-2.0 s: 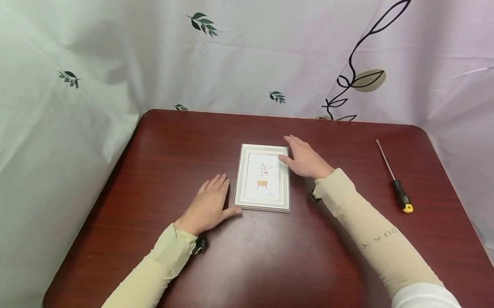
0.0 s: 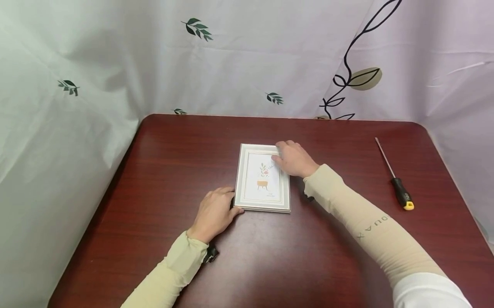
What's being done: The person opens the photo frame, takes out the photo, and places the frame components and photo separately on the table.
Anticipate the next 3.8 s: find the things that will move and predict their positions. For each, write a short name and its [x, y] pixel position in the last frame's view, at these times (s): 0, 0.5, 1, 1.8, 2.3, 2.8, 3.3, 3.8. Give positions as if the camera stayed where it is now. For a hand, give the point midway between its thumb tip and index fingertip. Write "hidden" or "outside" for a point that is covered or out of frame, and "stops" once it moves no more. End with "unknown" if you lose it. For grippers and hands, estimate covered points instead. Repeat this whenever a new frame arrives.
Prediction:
white photo frame: [263, 176] [264, 171] [263, 167] [264, 165] [266, 163] [270, 161] [271, 159] [274, 157]
left hand: [237, 205] [237, 197] [235, 191] [238, 185] [242, 185] [252, 190] [256, 192] [259, 189]
right hand: [273, 150] [276, 142] [278, 138] [279, 138] [280, 137] [286, 129] [285, 125] [287, 125]

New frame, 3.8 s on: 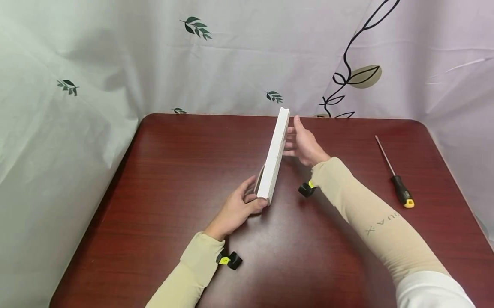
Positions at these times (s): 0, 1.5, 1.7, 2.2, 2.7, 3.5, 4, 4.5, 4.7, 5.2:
white photo frame: [273, 156] [274, 158] [274, 158] [275, 160] [275, 163] [275, 164] [274, 166] [273, 166] [273, 168] [274, 170]
right hand: [287, 123] [277, 117] [276, 118] [282, 119] [287, 119] [293, 122] [292, 128] [294, 131] [295, 132] [295, 137]

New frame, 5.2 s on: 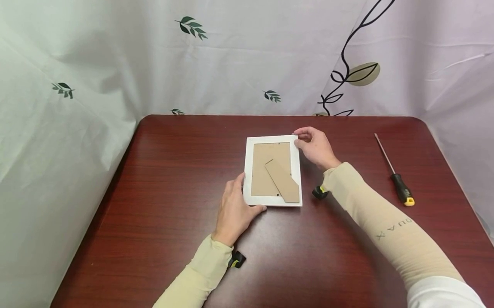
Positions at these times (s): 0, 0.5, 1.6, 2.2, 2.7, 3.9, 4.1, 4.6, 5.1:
left hand: [250, 191] [253, 194] [253, 194] [253, 193] [254, 183] [253, 177] stops
right hand: [293, 136] [290, 144] [287, 148] [296, 149] [322, 154] [389, 173] [395, 175] [403, 184] [406, 183]

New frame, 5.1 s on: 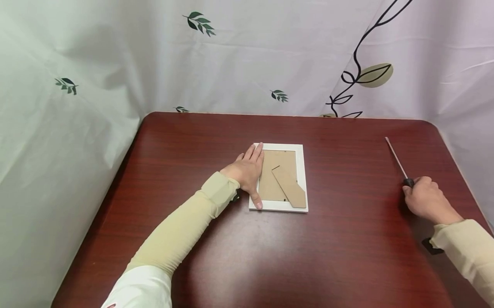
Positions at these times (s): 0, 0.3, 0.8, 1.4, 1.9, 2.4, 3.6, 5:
screwdriver with black and yellow handle: [406, 178] [408, 173] [390, 169] [361, 173] [335, 187] [321, 191] [311, 193] [311, 192]
right hand: [417, 188] [418, 181] [392, 178] [361, 180] [333, 196] [319, 202] [308, 204] [308, 201]

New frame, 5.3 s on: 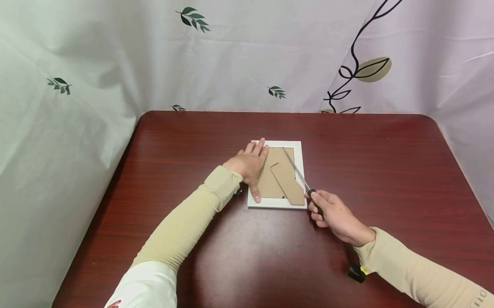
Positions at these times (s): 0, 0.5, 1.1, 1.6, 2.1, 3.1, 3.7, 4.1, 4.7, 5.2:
screwdriver with black and yellow handle: [310, 189] [310, 189] [310, 189] [316, 186] [322, 155] [290, 148] [291, 149] [297, 152] [302, 154] [307, 158]
right hand: [306, 198] [307, 198] [307, 199] [312, 196] [320, 162] [289, 150] [290, 149] [296, 150] [303, 154] [311, 163]

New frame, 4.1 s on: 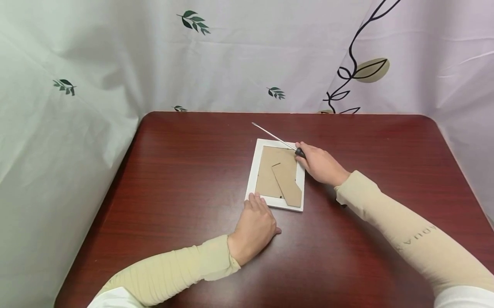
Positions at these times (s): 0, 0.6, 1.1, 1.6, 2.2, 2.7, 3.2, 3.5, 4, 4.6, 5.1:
white photo frame: [276, 174] [276, 172] [277, 170] [278, 168] [282, 166] [286, 165] [290, 164] stops
screwdriver with black and yellow handle: [296, 151] [301, 154] [306, 158] [309, 161] [312, 168] [314, 175] [315, 180] [320, 178] [316, 182] [306, 188] [303, 188]
left hand: [268, 217] [266, 205] [260, 195] [259, 187] [260, 173] [263, 166] [266, 162] [264, 162] [269, 158] [271, 163] [271, 163]
right hand: [295, 150] [302, 154] [310, 163] [314, 168] [318, 177] [319, 184] [320, 189] [325, 189] [312, 196] [301, 197] [298, 198]

